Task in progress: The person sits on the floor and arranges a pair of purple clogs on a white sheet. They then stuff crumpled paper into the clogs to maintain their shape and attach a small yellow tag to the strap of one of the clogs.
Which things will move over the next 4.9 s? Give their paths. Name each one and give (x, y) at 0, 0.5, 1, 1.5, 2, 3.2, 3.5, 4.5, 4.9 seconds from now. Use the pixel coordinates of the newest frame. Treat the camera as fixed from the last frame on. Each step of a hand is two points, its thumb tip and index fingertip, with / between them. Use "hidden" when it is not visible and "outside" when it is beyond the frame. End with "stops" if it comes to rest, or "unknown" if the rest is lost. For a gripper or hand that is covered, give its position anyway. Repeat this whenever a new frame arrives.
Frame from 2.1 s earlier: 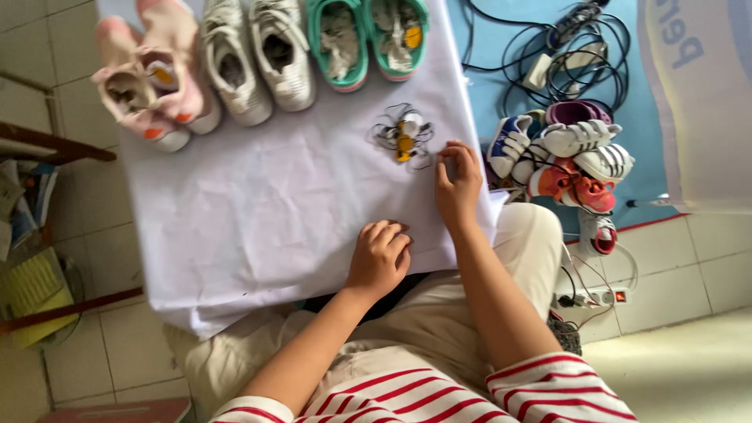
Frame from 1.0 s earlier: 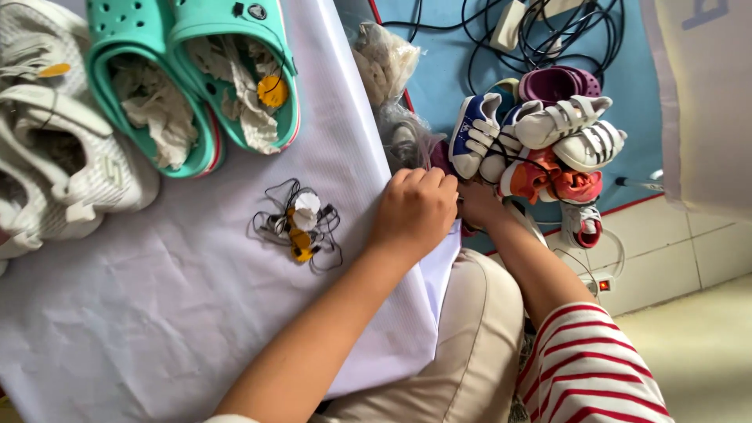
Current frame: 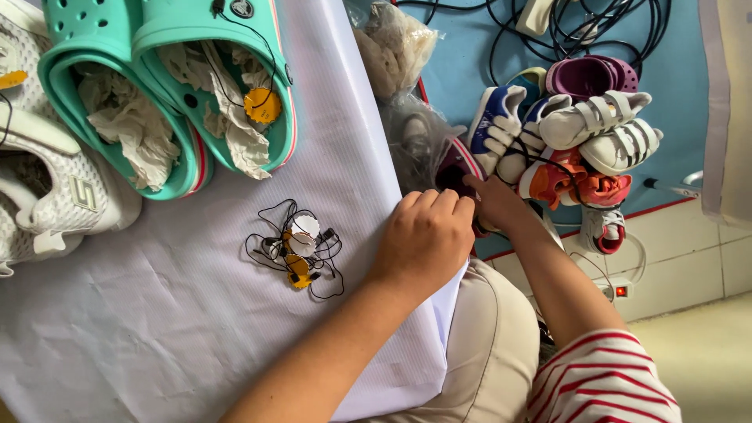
purple clog: (456, 170) (570, 195) (584, 256) (525, 247) (496, 335) (577, 101) outside outside (547, 17)
left hand: (464, 214)/(460, 222) (457, 207)/(482, 177) (477, 217)/(489, 171) (447, 211)/(463, 187) (452, 214)/(475, 192) (461, 191)/(486, 177) (484, 137)/(508, 125) (520, 130)/(519, 140) (508, 141)/(514, 149)
right hand: (469, 197)/(464, 181) (568, 218)/(575, 161) (510, 242)/(515, 201) (493, 248)/(487, 210) (493, 259)/(500, 225) (525, 133)/(529, 126) (545, 88)/(551, 79) (590, 95)/(597, 91) (593, 87)/(593, 78)

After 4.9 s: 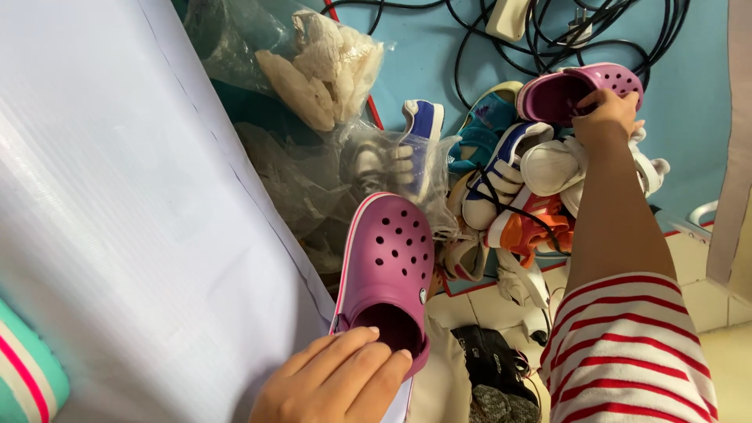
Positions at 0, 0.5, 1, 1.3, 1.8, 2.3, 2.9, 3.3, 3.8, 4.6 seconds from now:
purple clog: (385, 280) (372, 286) (349, 353) hidden outside outside outside outside outside outside
purple clog: (579, 94) (586, 78) (522, 153) outside outside outside outside outside outside outside
left hand: (393, 352)/(404, 357) (398, 368)/(397, 361) outside/(383, 422) unknown
right hand: (577, 117)/(579, 105) (586, 109)/(597, 102) (585, 214)/(586, 177) outside unknown

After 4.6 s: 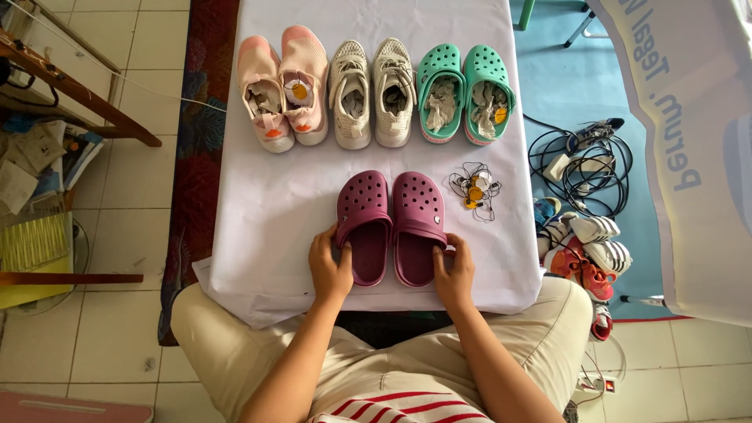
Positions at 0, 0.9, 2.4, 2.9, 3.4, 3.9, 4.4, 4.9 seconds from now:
left hand: (347, 244)/(336, 225) (349, 245)/(339, 226) (352, 237)/(342, 222) (352, 222)/(356, 215) (360, 219)/(359, 210) (412, 225)/(416, 216) (411, 212)/(411, 210) (401, 234)/(399, 221)
right hand: (436, 248)/(446, 236) (441, 246)/(448, 237) (440, 248)/(451, 238) (453, 246)/(448, 239) (453, 246)/(449, 242) (447, 247)/(454, 244) (437, 251)/(451, 240) (438, 250)/(450, 240)

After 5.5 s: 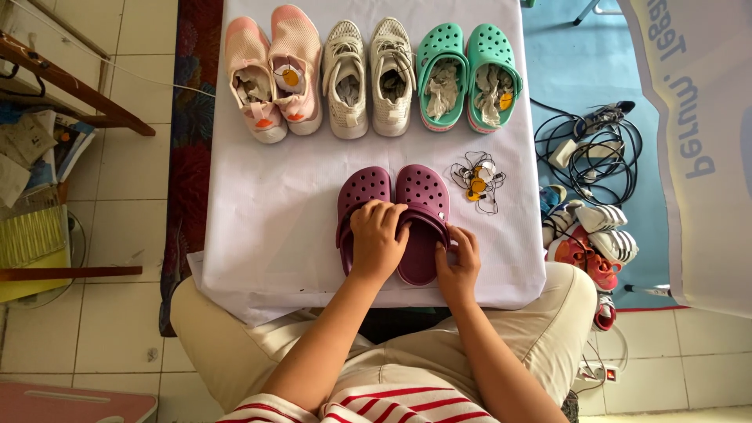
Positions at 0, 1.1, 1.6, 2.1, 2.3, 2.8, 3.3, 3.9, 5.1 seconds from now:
left hand: (407, 223)/(406, 206) (360, 234)/(337, 202) (351, 230)/(337, 212) (347, 227)/(333, 210) (347, 227)/(335, 211) (341, 233)/(333, 211) (336, 234)/(335, 213) (347, 229)/(334, 213) (342, 231)/(329, 210)

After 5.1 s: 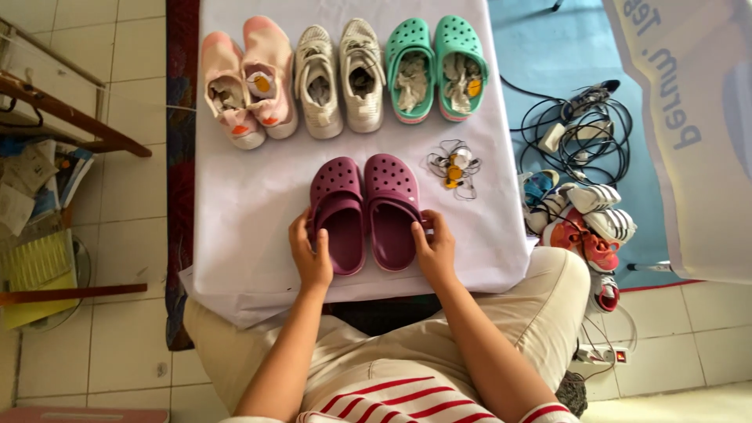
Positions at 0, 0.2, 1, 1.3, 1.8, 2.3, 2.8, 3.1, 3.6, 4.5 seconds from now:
purple clog: (337, 214) (335, 213) (324, 227) (320, 233) (313, 239) (323, 233) (335, 221) (332, 223) (320, 215) (320, 215)
empty clear plastic bag: hidden hidden (515, 188) (515, 183) (515, 183) (528, 135) (592, 76) (559, 152) (571, 144) (551, 181)
left hand: (321, 229)/(308, 209) (327, 228)/(309, 211) (321, 231)/(306, 214) (322, 234)/(301, 215) (318, 240)/(296, 225) (322, 234)/(304, 218) (318, 227)/(312, 208) (311, 230)/(306, 211) (411, 240)/(415, 224) (492, 259)/(492, 239)
right hand: (418, 222)/(422, 212) (437, 223)/(431, 215) (532, 197)/(531, 199) (526, 198)/(523, 197) (510, 190)/(498, 201) (539, 150)/(523, 152) (633, 122)/(621, 122) (573, 185)/(571, 181) (557, 200)/(544, 194) (570, 223)/(570, 228)

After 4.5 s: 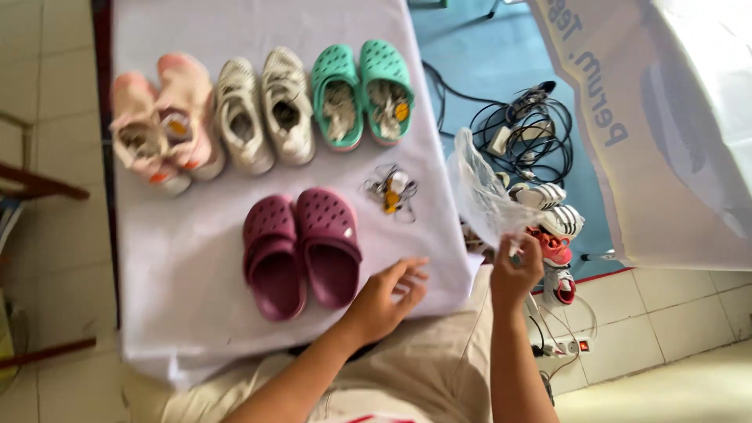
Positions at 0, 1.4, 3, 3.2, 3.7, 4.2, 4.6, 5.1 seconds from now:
empty clear plastic bag: (488, 194) (471, 235) (471, 235) (471, 235) (471, 235) hidden hidden hidden
plastic bag of crumpled paper: hidden (417, 150) (456, 197) (466, 192) (511, 187) (502, 199) (457, 231) (473, 231)
right hand: (506, 236)/(506, 241) (407, 190)/(410, 194) (483, 211)/(480, 208) (499, 216)/(506, 217) (537, 241)/(542, 228) (531, 239)/(529, 226) (507, 240)/(498, 233) (512, 236)/(512, 245)

